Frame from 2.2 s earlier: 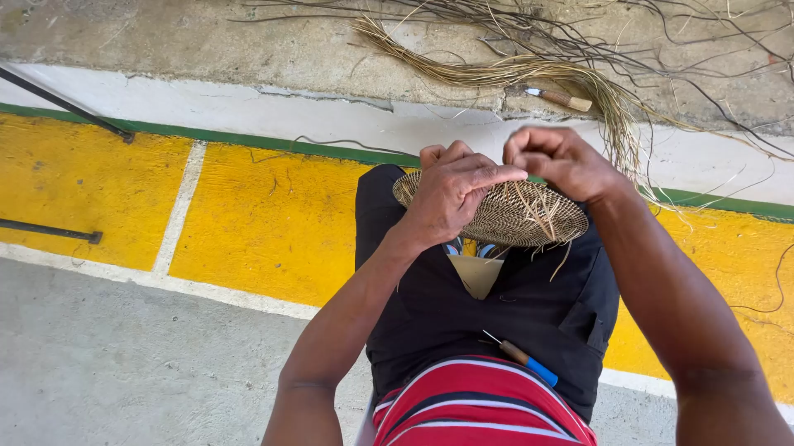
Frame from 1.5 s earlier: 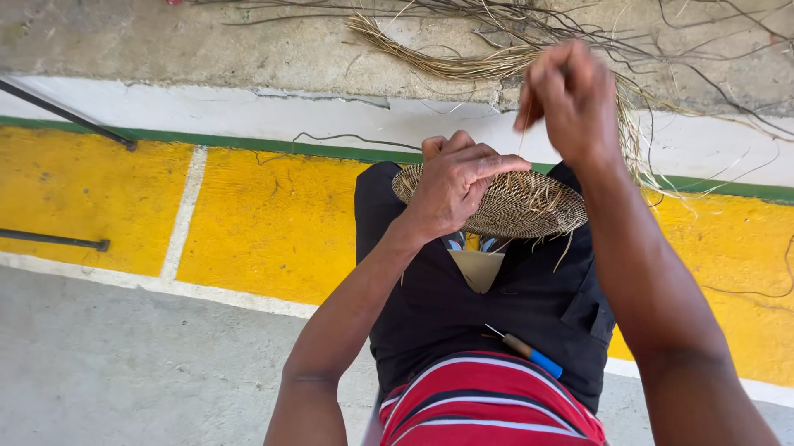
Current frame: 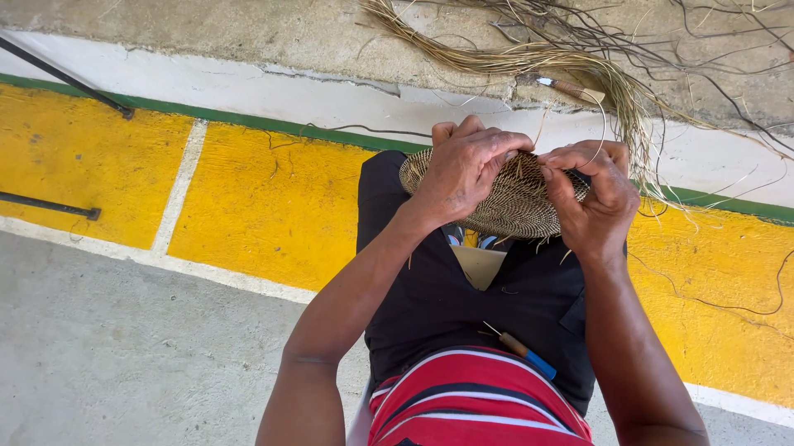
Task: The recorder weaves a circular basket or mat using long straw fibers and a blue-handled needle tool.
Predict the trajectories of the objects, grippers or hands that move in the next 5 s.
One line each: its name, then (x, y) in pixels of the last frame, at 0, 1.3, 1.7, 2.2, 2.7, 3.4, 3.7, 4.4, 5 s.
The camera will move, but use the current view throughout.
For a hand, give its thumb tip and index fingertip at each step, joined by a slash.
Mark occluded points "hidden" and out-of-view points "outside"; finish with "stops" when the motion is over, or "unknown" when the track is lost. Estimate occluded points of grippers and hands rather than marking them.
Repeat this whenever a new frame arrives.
round woven straw mat: (495, 193) (492, 202) (490, 202) (500, 195) (506, 193) (503, 205) stops
blue-handled needle tool: (525, 353) (525, 353) (525, 353) (521, 348) (557, 274) (551, 246) (544, 244) (549, 239) (544, 232)
pale straw weaving strand: (600, 109) (575, 145) (582, 135) (534, 124) (535, 124) (532, 138) (518, 142) (533, 126) (526, 136)
left hand: (507, 161)/(532, 145) (509, 189)/(533, 166) (509, 187)/(526, 167) (527, 180)/(514, 163) (531, 185)/(522, 160) (528, 201)/(519, 183) (525, 210)/(516, 197) stops
right hand: (542, 168)/(552, 165) (527, 191)/(534, 185) (529, 195)/(540, 192) (517, 359)/(510, 353) (544, 306)/(544, 283) (558, 239)/(543, 216) (551, 234)/(534, 217) (535, 246)/(541, 211) (536, 237)/(538, 208)

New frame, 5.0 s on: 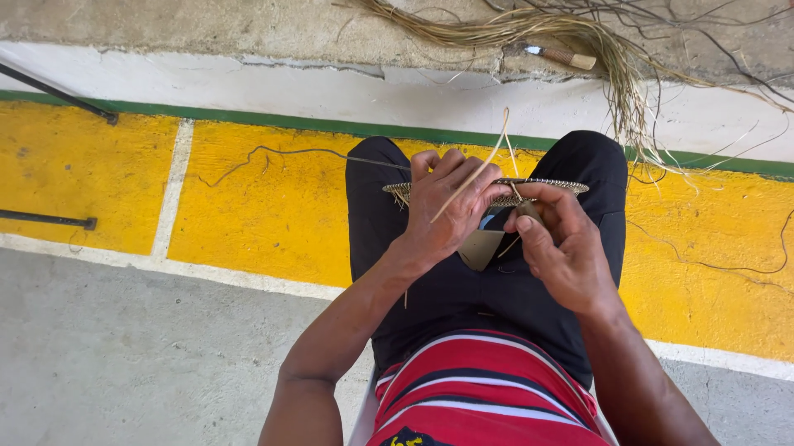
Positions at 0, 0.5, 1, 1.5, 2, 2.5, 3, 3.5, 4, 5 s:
blue-handled needle tool: (528, 217) (519, 213) (521, 222) (520, 204) (530, 194) (544, 208) (541, 205) (535, 205) (527, 205) (517, 209)
pale straw weaving strand: (506, 114) (510, 100) (508, 101) (501, 74) (526, 57) (566, 70) (551, 112) (595, 120) (557, 110) (570, 120)
left hand: (507, 191)/(497, 176) (503, 190)/(490, 176) (500, 188)/(484, 168) (473, 170)/(446, 144) (491, 166)/(469, 151) (520, 169)/(487, 150) (519, 177)/(491, 159) (516, 176)/(495, 157) (509, 176)/(495, 152) (499, 173)/(489, 154)
right hand: (523, 220)/(524, 189) (518, 220)/(521, 187) (514, 227)/(515, 189) (517, 201)/(520, 169) (530, 194)/(532, 161) (538, 215)/(537, 176) (542, 208)/(534, 178) (542, 209)/(530, 179) (528, 208)/(522, 178) (520, 211)/(518, 176)

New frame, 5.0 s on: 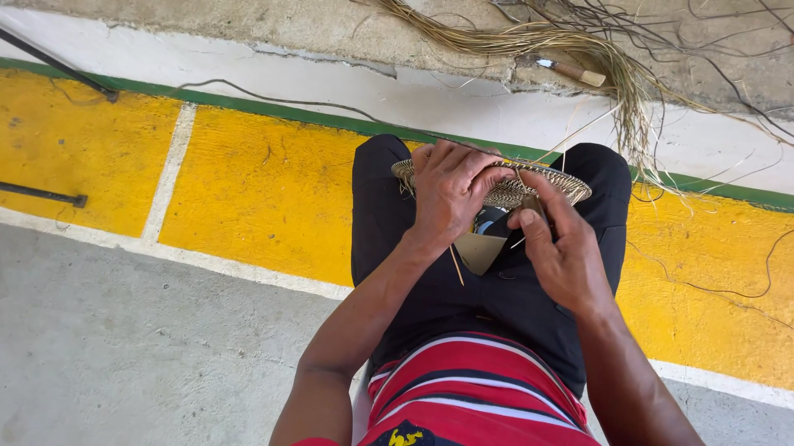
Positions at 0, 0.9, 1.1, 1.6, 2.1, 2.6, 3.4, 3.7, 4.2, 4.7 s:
round woven straw mat: (491, 185) (491, 184) (493, 183) (493, 183) (492, 184) (494, 185) (493, 178) (517, 163) (504, 186) (495, 196)
blue-handled needle tool: (531, 208) (524, 207) (524, 203) (518, 200) (513, 201) (508, 202) (514, 241) (524, 339) (534, 350) (534, 350)
pale straw weaving strand: (583, 128) (593, 156) (609, 162) (595, 161) (591, 158) (602, 159) (599, 162) (585, 74) (512, 82) (519, 95)
left hand: (509, 174)/(501, 156) (504, 179)/(498, 162) (503, 172)/(497, 158) (498, 176)/(494, 157) (492, 176)/(490, 158) (488, 176)/(487, 159) (490, 165)/(480, 149) (485, 134)/(473, 122) (444, 168)/(437, 155) (415, 200)/(403, 185)
right hand: (527, 214)/(527, 180) (515, 209)/(521, 177) (521, 208)/(520, 177) (517, 207)/(511, 177) (511, 206)/(514, 176) (505, 207)/(508, 175) (507, 240)/(504, 202) (526, 339)/(523, 328) (557, 240)/(564, 223) (537, 206)/(540, 188)

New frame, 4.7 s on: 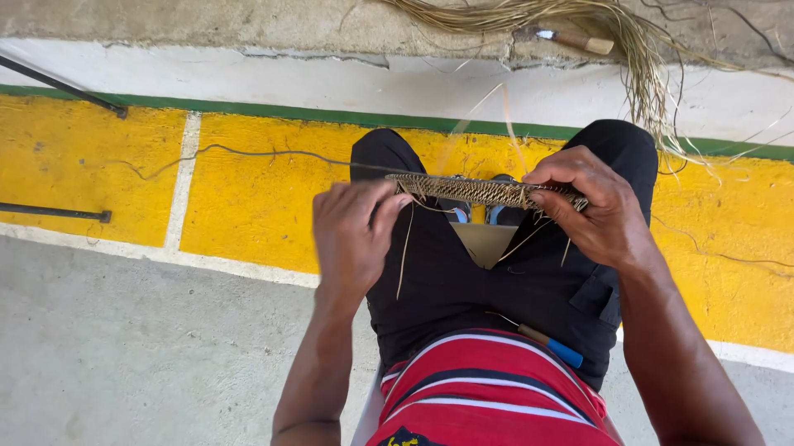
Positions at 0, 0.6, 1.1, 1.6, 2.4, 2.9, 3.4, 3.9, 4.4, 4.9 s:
round woven straw mat: (486, 192) (483, 195) (480, 194) (475, 198) (467, 200) (488, 202) (484, 181) (479, 184) (477, 179) (483, 182)
pale straw weaving strand: (502, 87) (504, 94) (493, 79) (507, 88) (517, 130) (496, 103) (508, 63) (505, 83) (509, 73) (558, 116)
left hand: (406, 202)/(393, 188) (448, 183)/(438, 177) (452, 166)/(436, 159) (457, 166)/(442, 160) (461, 168)/(450, 158) (474, 204)/(468, 188) (501, 138)/(528, 133) (494, 142)/(480, 136) (514, 135)/(513, 126) (521, 149)/(516, 136)
right hand: (531, 198)/(532, 180) (528, 200)/(530, 186) (531, 197)/(528, 174) (525, 204)/(507, 181) (511, 206)/(487, 187) (545, 211)/(546, 195) (558, 162)/(562, 143) (548, 158)/(536, 147) (542, 150)/(533, 136) (541, 105)/(537, 109)

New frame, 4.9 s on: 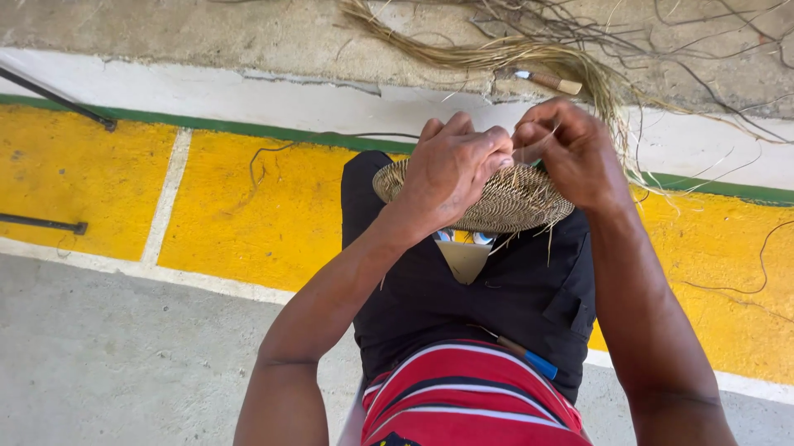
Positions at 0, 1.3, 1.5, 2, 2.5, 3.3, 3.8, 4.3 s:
pale straw weaving strand: (543, 136) (539, 117) (541, 115) (560, 121) (564, 153) (549, 173) (503, 122) (518, 120)
left hand: (510, 163)/(505, 152) (493, 148)/(522, 139) (492, 150)/(522, 139) (491, 155)/(523, 140) (485, 161)/(516, 149) (490, 171)/(522, 157) (492, 167)/(516, 152) (493, 157)/(504, 143)
right hand: (528, 126)/(524, 130) (537, 165)/(549, 167) (536, 162)/(547, 164) (520, 163)/(533, 153) (521, 172)/(525, 160) (526, 126)/(511, 122) (507, 24)/(502, 45) unknown

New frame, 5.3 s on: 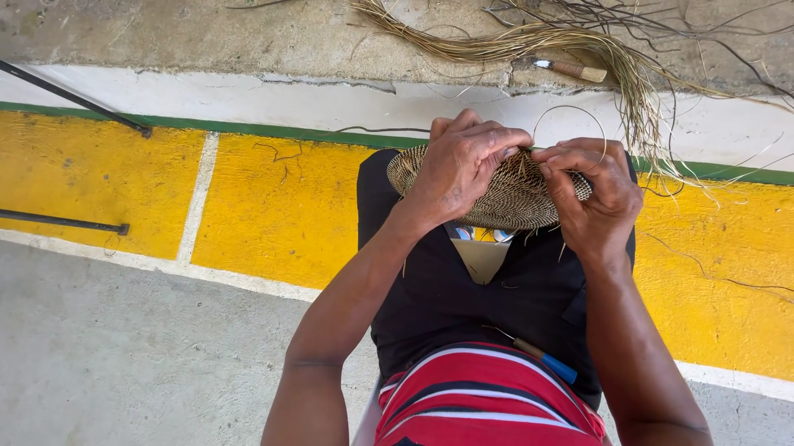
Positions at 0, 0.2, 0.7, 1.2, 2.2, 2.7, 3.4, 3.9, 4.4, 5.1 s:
pale straw weaving strand: (576, 108) (578, 107) (568, 176) (535, 102) (559, 114) (574, 121) (563, 152) (525, 132) (525, 130) (549, 98)
left hand: (506, 157)/(530, 142) (504, 157)/(529, 141) (511, 159)/(536, 145) (514, 164)/(539, 153) (510, 148)/(530, 140) (503, 153)/(526, 140) (502, 153)/(529, 138) (505, 162)/(534, 147) (511, 151)/(534, 141) (509, 143)/(520, 128)
right hand: (541, 165)/(553, 163) (542, 161)/(553, 161) (549, 160)/(545, 147) (540, 78)/(541, 85) (543, 12)/(549, 43) (573, 147)/(590, 129) (535, 163)/(539, 149) (532, 121)/(526, 119) (528, 121)/(526, 121) (613, 33)/(598, 40)

